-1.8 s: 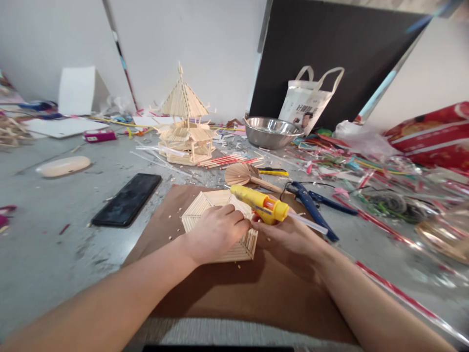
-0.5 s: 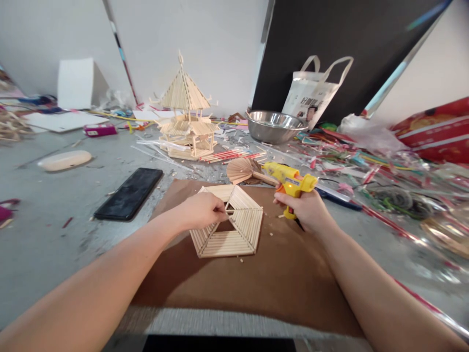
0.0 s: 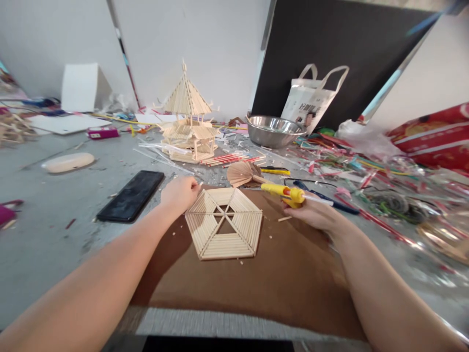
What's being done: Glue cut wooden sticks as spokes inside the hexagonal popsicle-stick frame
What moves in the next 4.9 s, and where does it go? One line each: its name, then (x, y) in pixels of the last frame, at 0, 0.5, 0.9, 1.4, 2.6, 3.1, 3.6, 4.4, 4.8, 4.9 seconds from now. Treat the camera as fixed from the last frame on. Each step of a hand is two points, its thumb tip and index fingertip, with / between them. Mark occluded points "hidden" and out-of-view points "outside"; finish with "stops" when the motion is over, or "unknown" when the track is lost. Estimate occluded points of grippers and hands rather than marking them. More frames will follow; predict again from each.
yellow hot glue gun: (286, 194) (273, 193) (269, 173) (259, 179) stops
long wooden stick: (284, 218) (284, 218) (284, 218) (284, 218) hidden (269, 194) (248, 202) (235, 228) (237, 227) (241, 221)
left hand: (200, 186)/(196, 191) (196, 188)/(193, 190) (200, 187)/(196, 190) (202, 186)/(199, 190) (206, 185)/(207, 187) (214, 187)/(213, 191) (235, 210)/(230, 212) (227, 226)/(224, 230) (229, 229)/(224, 235) (230, 229)/(225, 236)
right hand: (285, 209)/(282, 204) (274, 208)/(273, 187) (266, 177)/(264, 178) (295, 189)/(302, 189) (285, 215)/(279, 216) (286, 183)/(291, 181) (265, 193)/(269, 192) (247, 228)/(240, 231) (253, 224)/(245, 227) (258, 219)/(250, 221)

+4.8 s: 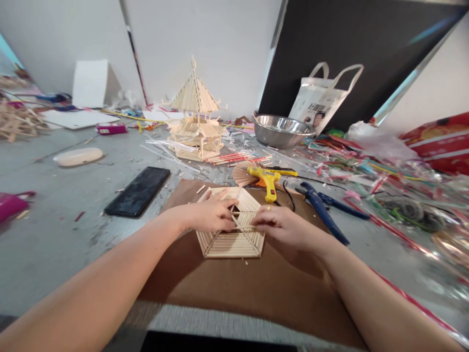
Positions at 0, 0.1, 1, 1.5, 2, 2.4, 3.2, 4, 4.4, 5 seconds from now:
long wooden stick: (244, 227) (248, 221) (247, 224) (247, 223) (238, 229) (235, 230) (239, 231) (238, 231) (239, 231) (246, 216)
left hand: (235, 229)/(230, 235) (236, 229)/(230, 235) (234, 232)/(226, 234) (230, 229)/(225, 232) (233, 211)/(229, 214) (236, 218)/(232, 208) (234, 229)/(232, 233) (231, 231)/(232, 234) (232, 231)/(230, 234) (245, 217)/(234, 217)
right hand: (259, 225)/(251, 228) (265, 220)/(257, 221) (261, 223)/(255, 225) (261, 223)/(255, 225) (256, 228)/(249, 231) (253, 229)/(244, 233) (252, 231)/(243, 234) (245, 231)/(244, 233) (245, 230)/(244, 233) (253, 218)/(250, 219)

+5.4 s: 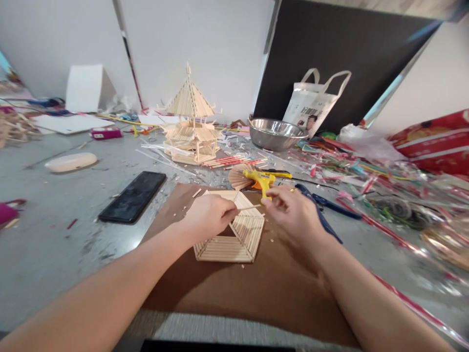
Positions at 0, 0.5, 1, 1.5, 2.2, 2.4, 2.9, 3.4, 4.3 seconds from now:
blue-handled cutter: (317, 202) (322, 191) (325, 183) (298, 164) (289, 180) (297, 174) (265, 187) (248, 198) (249, 200)
long wooden stick: (248, 207) (223, 176) (225, 175) (238, 178) (259, 198) (259, 199) (234, 175) (243, 182) (246, 184)
left hand: (238, 211)/(228, 220) (220, 180)/(222, 190) (221, 181)/(223, 190) (229, 187)/(232, 194) (250, 209)/(249, 219) (250, 209)/(249, 221) (229, 185)/(230, 195) (234, 193)/(229, 207) (235, 196)/(226, 208)

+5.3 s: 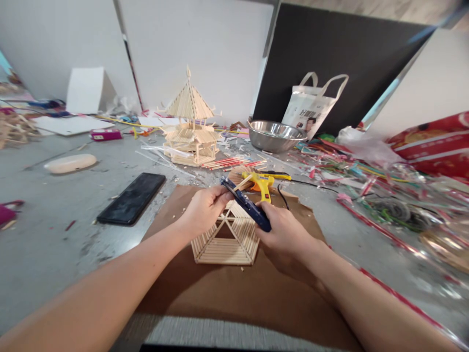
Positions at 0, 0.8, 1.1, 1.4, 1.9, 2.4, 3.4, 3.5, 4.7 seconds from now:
blue-handled cutter: (246, 203) (258, 191) (265, 187) (275, 183) (294, 181) (293, 183) stops
long wooden stick: (243, 182) (275, 231) (288, 250) (303, 274) stops
cut wooden stick piece: hidden (226, 191) (231, 197) (231, 218) (228, 237) (228, 237) (231, 234) (231, 234) (229, 225)
left hand: (233, 194)/(227, 206) (230, 192)/(225, 205) (231, 200)/(234, 202) (233, 224)/(227, 226) (233, 235)/(229, 236) (234, 236)/(226, 237) (232, 236)/(227, 239) (233, 234)/(226, 239) (230, 228)/(225, 231)
right hand: (257, 225)/(255, 216) (265, 212)/(265, 208) (267, 206)/(273, 193) (274, 200)/(283, 189) (286, 194)/(300, 186) (288, 196)/(300, 188) (285, 199)/(295, 188) (285, 199)/(295, 188) (288, 200)/(299, 191)

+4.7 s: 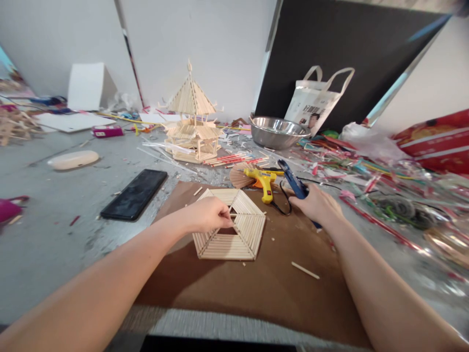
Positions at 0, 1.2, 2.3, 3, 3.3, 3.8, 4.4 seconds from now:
long wooden stick: (306, 270) hidden (229, 232) hidden hidden hidden (225, 215)
cut wooden stick piece: (232, 221) (189, 197) stops
left hand: (232, 224)/(227, 227) (311, 282)/(309, 278) (238, 230)/(234, 230) (234, 233)/(234, 233) (230, 232)/(236, 233) (229, 233)/(235, 234) (223, 218)/(227, 218)
right hand: (290, 196)/(301, 188) (292, 199)/(312, 196) (291, 200)/(307, 195) stops

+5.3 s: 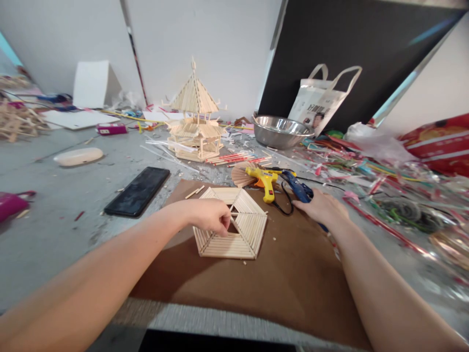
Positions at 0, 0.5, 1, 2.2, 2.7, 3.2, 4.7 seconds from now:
blue-handled cutter: (300, 189) (300, 189) (300, 189) (302, 180) (273, 186) (259, 195) (258, 197)
long wooden stick: (229, 234) (217, 200) (193, 193) hidden hidden hidden hidden
cut wooden stick piece: (191, 195) (191, 195) (191, 195) (191, 195) (235, 180) (240, 186) hidden
left hand: (225, 234)/(223, 233) (209, 197)/(209, 198) (190, 194)/(185, 199) (199, 188)/(198, 190) (236, 182)/(237, 184) (246, 194)/(239, 196) (245, 192)/(239, 203)
right hand: (292, 199)/(308, 194) (292, 200)/(308, 194) (292, 200)/(308, 194) (294, 193)/(310, 184) (276, 202)/(281, 174) (269, 212)/(266, 183) (272, 217)/(265, 197)

